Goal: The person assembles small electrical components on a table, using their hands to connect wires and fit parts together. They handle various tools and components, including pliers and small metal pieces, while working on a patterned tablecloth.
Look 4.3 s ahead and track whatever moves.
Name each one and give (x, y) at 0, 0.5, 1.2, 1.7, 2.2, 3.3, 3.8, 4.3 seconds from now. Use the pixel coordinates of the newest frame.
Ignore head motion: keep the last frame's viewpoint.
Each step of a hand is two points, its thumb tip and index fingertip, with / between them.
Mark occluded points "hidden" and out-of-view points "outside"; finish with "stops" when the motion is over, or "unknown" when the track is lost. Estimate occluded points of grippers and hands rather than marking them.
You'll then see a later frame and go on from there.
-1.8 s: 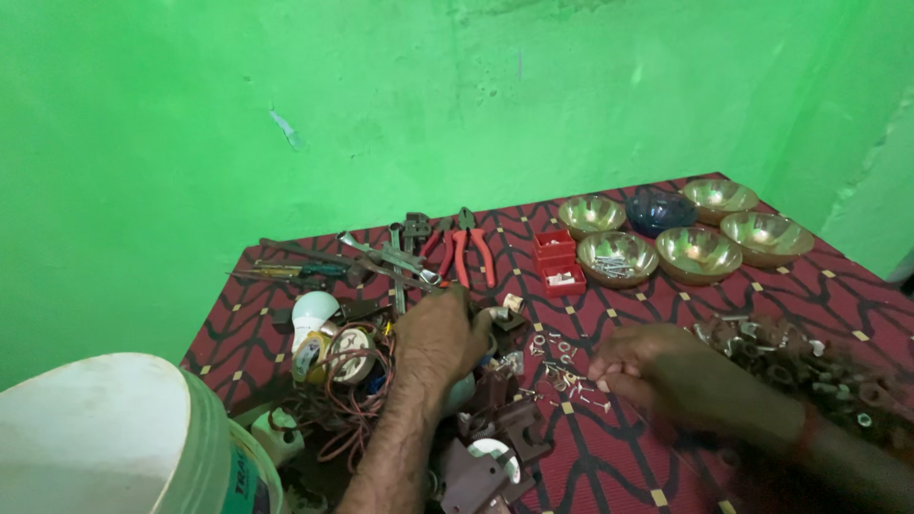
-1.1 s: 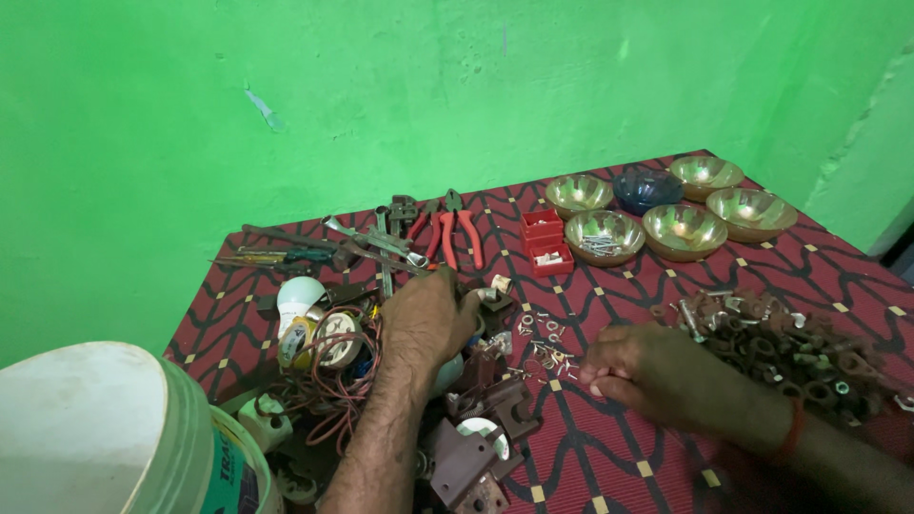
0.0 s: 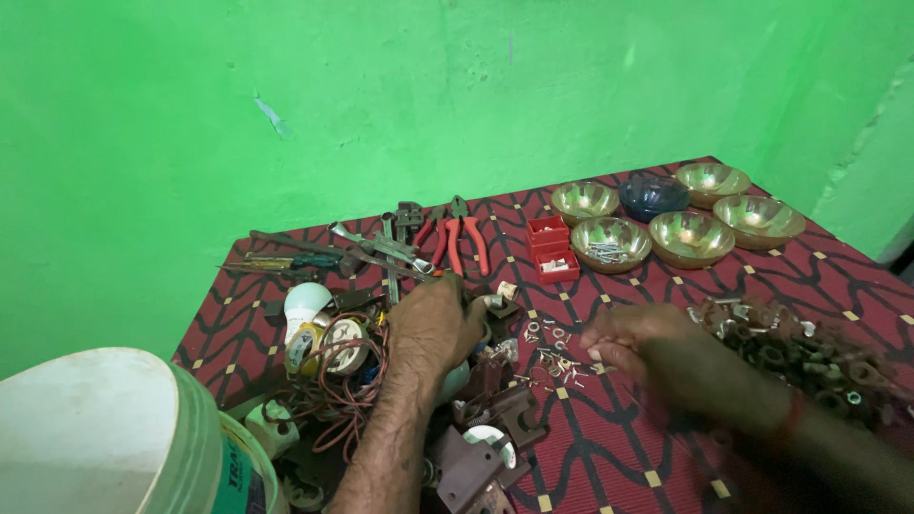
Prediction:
small metal screw: (591, 353) (582, 295) (550, 225) hidden hidden hidden hidden hidden
right hand: (597, 354)/(587, 343) (583, 295)/(577, 281) (558, 221)/(555, 217) (550, 217)/(545, 218) (548, 222)/(543, 219) (588, 376)/(577, 362) (582, 378)/(572, 362) (583, 379)/(569, 362)

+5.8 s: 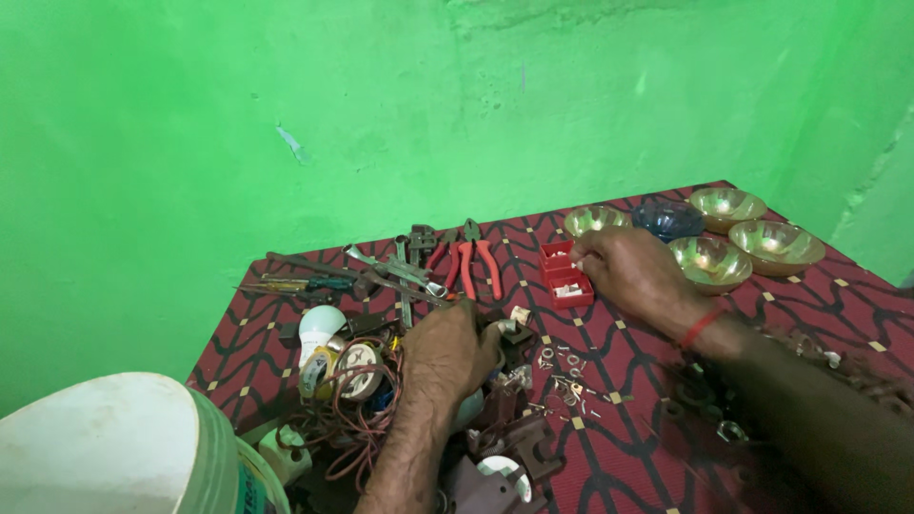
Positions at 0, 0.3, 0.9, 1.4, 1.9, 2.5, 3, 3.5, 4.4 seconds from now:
small metal screw: (577, 264) (563, 248) hidden hidden hidden hidden hidden hidden hidden
right hand: (584, 261)/(582, 253) (572, 241)/(569, 239) (564, 240)/(562, 242) (566, 273)/(560, 277) (582, 376)/(573, 364) (585, 401)/(578, 391) (592, 396)/(583, 379) (582, 399)/(577, 390) (585, 401)/(582, 385)

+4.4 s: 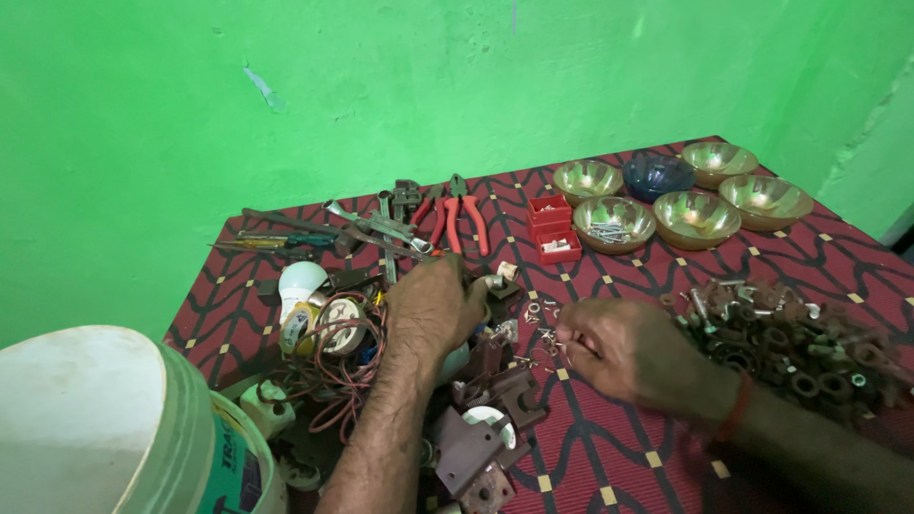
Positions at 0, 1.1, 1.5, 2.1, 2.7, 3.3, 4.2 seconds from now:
small metal screw: (563, 344) (564, 227) (557, 198) hidden hidden hidden hidden
right hand: (569, 350)/(566, 335) (568, 225)/(570, 215) (567, 196)/(565, 190) (554, 194)/(551, 195) (554, 265)/(549, 261) (557, 336)/(546, 324) (555, 326)/(551, 315)

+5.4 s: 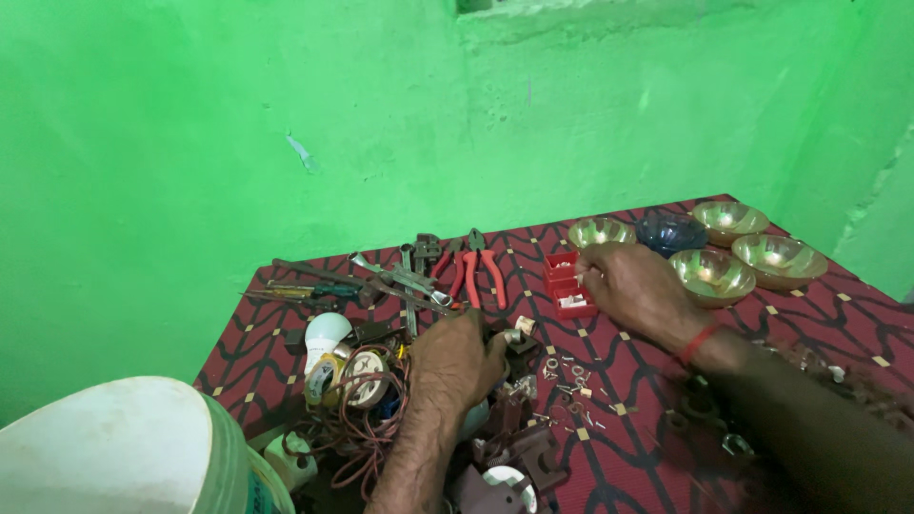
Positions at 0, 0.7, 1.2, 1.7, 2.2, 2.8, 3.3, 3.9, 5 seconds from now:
small metal screw: (578, 278) (564, 258) hidden hidden hidden hidden hidden hidden hidden
small metal screw: hidden hidden hidden hidden hidden (553, 373) (558, 356) (580, 315) (564, 262)
right hand: (590, 272)/(588, 269) (572, 249)/(573, 249) (575, 263)/(572, 268) (555, 367)/(549, 359) (556, 378)/(542, 367) (552, 378)/(552, 367) (562, 357)/(560, 345) (582, 315)/(580, 309) (574, 254)/(570, 251)

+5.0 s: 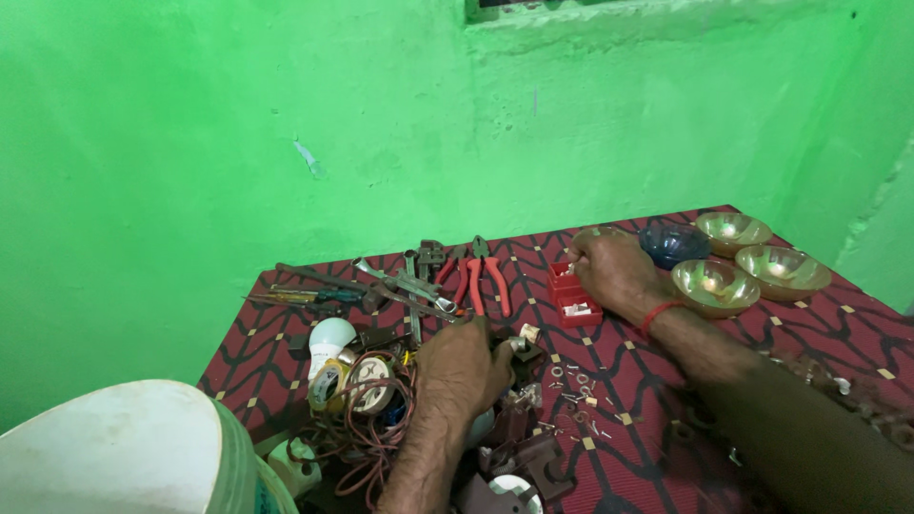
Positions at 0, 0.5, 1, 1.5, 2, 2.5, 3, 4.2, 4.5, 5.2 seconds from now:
small metal piece: hidden hidden hidden hidden hidden hidden hidden (584, 354) (590, 351) (598, 327)
right hand: (580, 261)/(576, 257) (587, 264)/(575, 265) (570, 279)/(564, 269) (571, 276)/(563, 270) (577, 272)/(566, 265) (588, 363)/(578, 355) (582, 369)/(576, 362) (595, 354)/(584, 351) (603, 347)/(587, 345) (608, 326)/(598, 322)

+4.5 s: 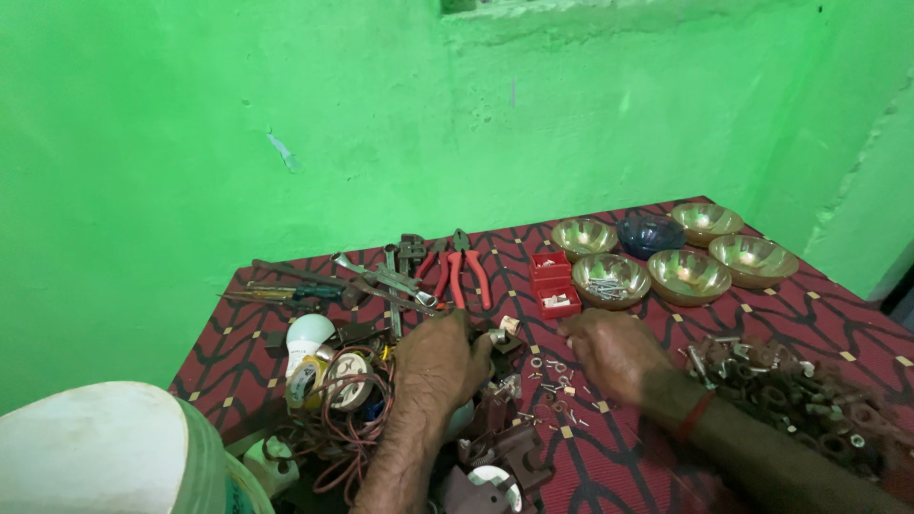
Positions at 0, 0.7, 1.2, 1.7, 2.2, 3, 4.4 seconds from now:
small metal piece: (568, 341) (576, 317) (560, 296) hidden hidden hidden hidden
right hand: (581, 337)/(565, 336) (585, 317)/(576, 313) (571, 296)/(563, 293) (572, 294)/(561, 291) (563, 317)/(557, 318) (559, 359)/(550, 360) (567, 297)/(557, 300)

